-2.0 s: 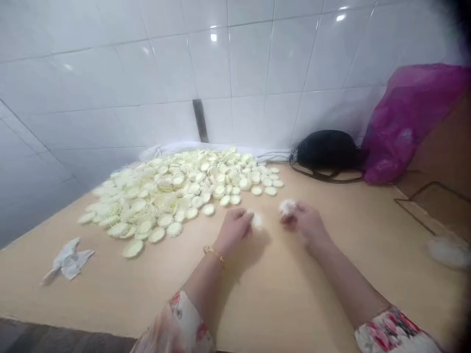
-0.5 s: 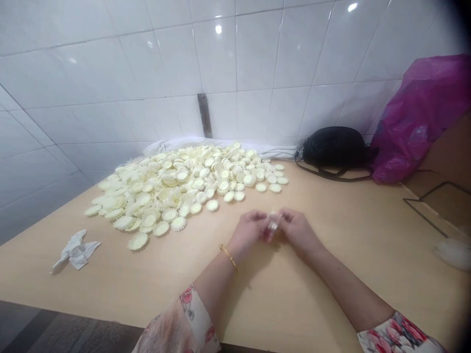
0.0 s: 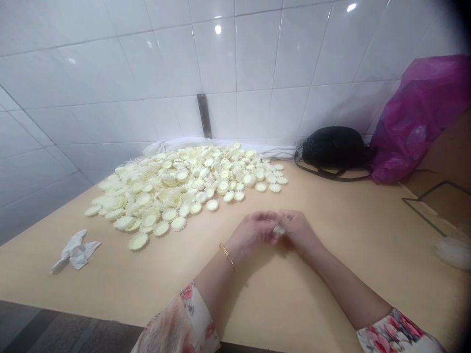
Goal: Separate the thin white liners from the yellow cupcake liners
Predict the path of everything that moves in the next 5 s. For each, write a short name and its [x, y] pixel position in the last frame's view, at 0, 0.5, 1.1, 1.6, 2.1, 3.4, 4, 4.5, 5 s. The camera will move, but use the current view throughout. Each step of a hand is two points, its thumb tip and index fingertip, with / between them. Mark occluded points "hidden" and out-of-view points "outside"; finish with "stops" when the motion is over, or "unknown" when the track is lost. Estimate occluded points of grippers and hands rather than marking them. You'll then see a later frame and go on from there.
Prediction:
small stack of nested yellow and white liners: [278, 228] [271, 217] [279, 207] [288, 205] [276, 216] [274, 220] [275, 224] [278, 220] [255, 207]
left hand: [282, 226]/[277, 221] [268, 218]/[258, 215] [256, 212]/[251, 211] [271, 222]/[277, 218] [274, 217]/[272, 219] [274, 217]/[273, 221] [276, 211]/[279, 224] [279, 217]/[277, 223] [257, 205]/[257, 210]
right hand: [270, 212]/[277, 229] [270, 216]/[272, 223] [289, 211]/[288, 217] [287, 202]/[295, 214] [275, 208]/[281, 224] [273, 210]/[283, 224] [273, 212]/[281, 226] [278, 206]/[272, 223] [283, 205]/[289, 213]

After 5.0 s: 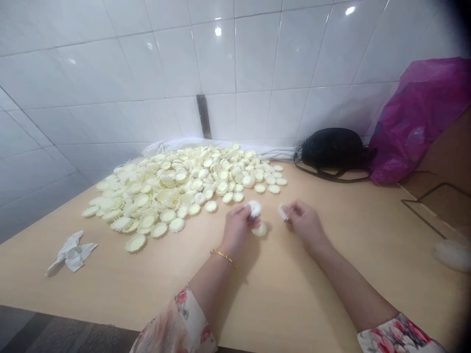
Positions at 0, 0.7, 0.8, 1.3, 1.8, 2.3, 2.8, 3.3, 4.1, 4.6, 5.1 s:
small stack of nested yellow and white liners: [254, 209] [261, 216] [265, 213] [272, 220] [261, 214] [273, 225] [270, 218] [273, 224] [269, 218] [270, 215] [270, 221]
thin white liner: [283, 212] [308, 217] [312, 217] stops
left hand: [256, 207]/[256, 211] [266, 214]/[260, 222] [269, 214]/[265, 223] [273, 219]/[272, 222] [264, 218]/[263, 222] [269, 227]/[271, 230] [267, 215]/[265, 218] [273, 219]/[268, 229] [266, 217]/[263, 222] [268, 215]/[264, 217] [272, 213]/[267, 221]
right hand: [282, 206]/[288, 214] [290, 207]/[285, 208] [274, 217]/[271, 217] [274, 218]/[271, 229] [279, 212]/[279, 219] [273, 222]/[272, 229] [276, 215]/[276, 221] [271, 218]/[270, 227] [273, 212]/[279, 224] [271, 218]/[283, 226] [272, 217]/[279, 226]

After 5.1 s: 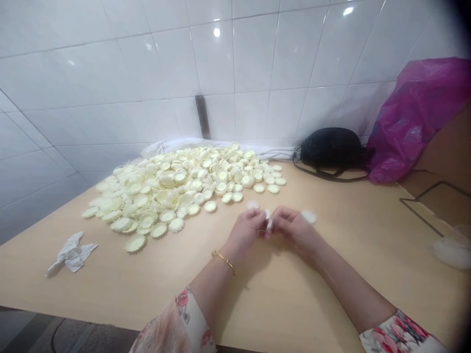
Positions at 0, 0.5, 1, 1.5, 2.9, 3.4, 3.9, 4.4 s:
small stack of nested yellow and white liners: [269, 221] [271, 220] [268, 215] [259, 212] [265, 218] [270, 219] [263, 212] [270, 220]
left hand: [271, 212]/[266, 220] [275, 221]/[269, 223] [265, 218]/[260, 218] [261, 214]/[254, 215] [264, 218]/[260, 214] [271, 216]/[270, 218] [267, 216]/[263, 228] [270, 215]/[274, 226]
right hand: [271, 216]/[278, 225] [273, 214]/[276, 226] [279, 206]/[285, 218] unknown

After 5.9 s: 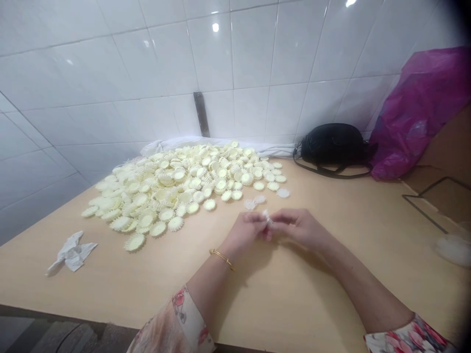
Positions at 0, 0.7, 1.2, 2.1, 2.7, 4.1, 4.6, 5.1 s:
small stack of nested yellow and white liners: [267, 218] [269, 218] [291, 201] hidden hidden hidden hidden hidden
thin white liner: hidden hidden [262, 210] [270, 212] [273, 213] [290, 221] [288, 219] [286, 218]
left hand: [272, 223]/[272, 228] [271, 220]/[269, 226] [261, 215]/[258, 220] [262, 219]/[266, 222] [259, 222]/[260, 229] [270, 191]/[269, 191] [241, 197]/[241, 198] [237, 192]/[240, 191]
right hand: [272, 224]/[266, 227] [275, 217]/[274, 226] [296, 202]/[296, 207] [275, 223]/[269, 212] [281, 210]/[280, 199] [293, 218]/[289, 215] unknown

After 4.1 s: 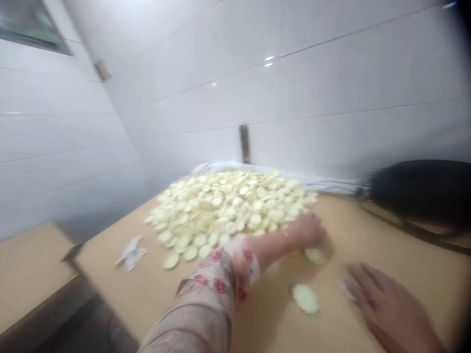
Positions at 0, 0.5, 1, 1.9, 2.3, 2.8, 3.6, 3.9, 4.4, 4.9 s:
thin white liner: [348, 290] [342, 285] [337, 281] [338, 280] [340, 280] [339, 275] [340, 276] stops
heap of yellow cupcake liners: [224, 204] [224, 204] [215, 203] [213, 207] [207, 200] [206, 205] [201, 206] [201, 206] [210, 202] [212, 201]
left hand: [319, 237]/[317, 236] [280, 236]/[279, 236] [274, 228]/[278, 228] [308, 232]/[302, 224] [260, 230]/[261, 229] [333, 204]/[328, 200] [286, 198]/[283, 200] [289, 192]/[285, 191] [318, 243]/[310, 236] [287, 212]/[286, 213]

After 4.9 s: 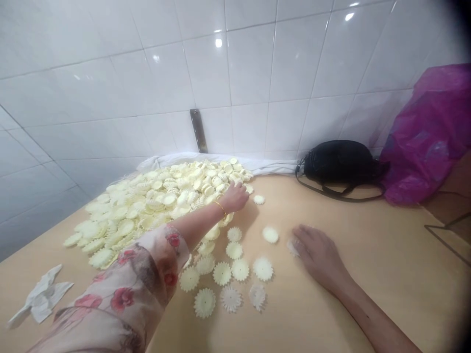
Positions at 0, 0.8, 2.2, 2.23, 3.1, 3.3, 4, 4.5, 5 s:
yellow cupcake liner: [263, 269] [263, 269] [263, 269] [263, 269] [263, 269] [263, 269] [263, 269] [276, 240] hidden
thin white liner: [293, 248] [294, 249] hidden hidden [308, 226] [308, 226] [308, 226] [308, 226] hidden
heap of yellow cupcake liners: [162, 201] [157, 221] [157, 221] [157, 221] [146, 220] [149, 213] stops
yellow cupcake liner: [205, 303] [205, 303] hidden hidden outside [207, 344] [220, 322] stops
left hand: [246, 199]/[246, 200] [253, 230]/[253, 223] [235, 294]/[244, 271] [229, 293]/[238, 272] [204, 265]/[215, 249] [222, 263]/[230, 247] [250, 258]/[254, 257] [254, 243]/[260, 241] [220, 233]/[228, 225]
right hand: [299, 243]/[293, 234] [299, 243]/[295, 234] [286, 227]/[285, 226] [284, 228]/[284, 228] outside outside/[191, 349] [306, 220]/[295, 216] [280, 233]/[279, 239] [288, 201]/[291, 193]

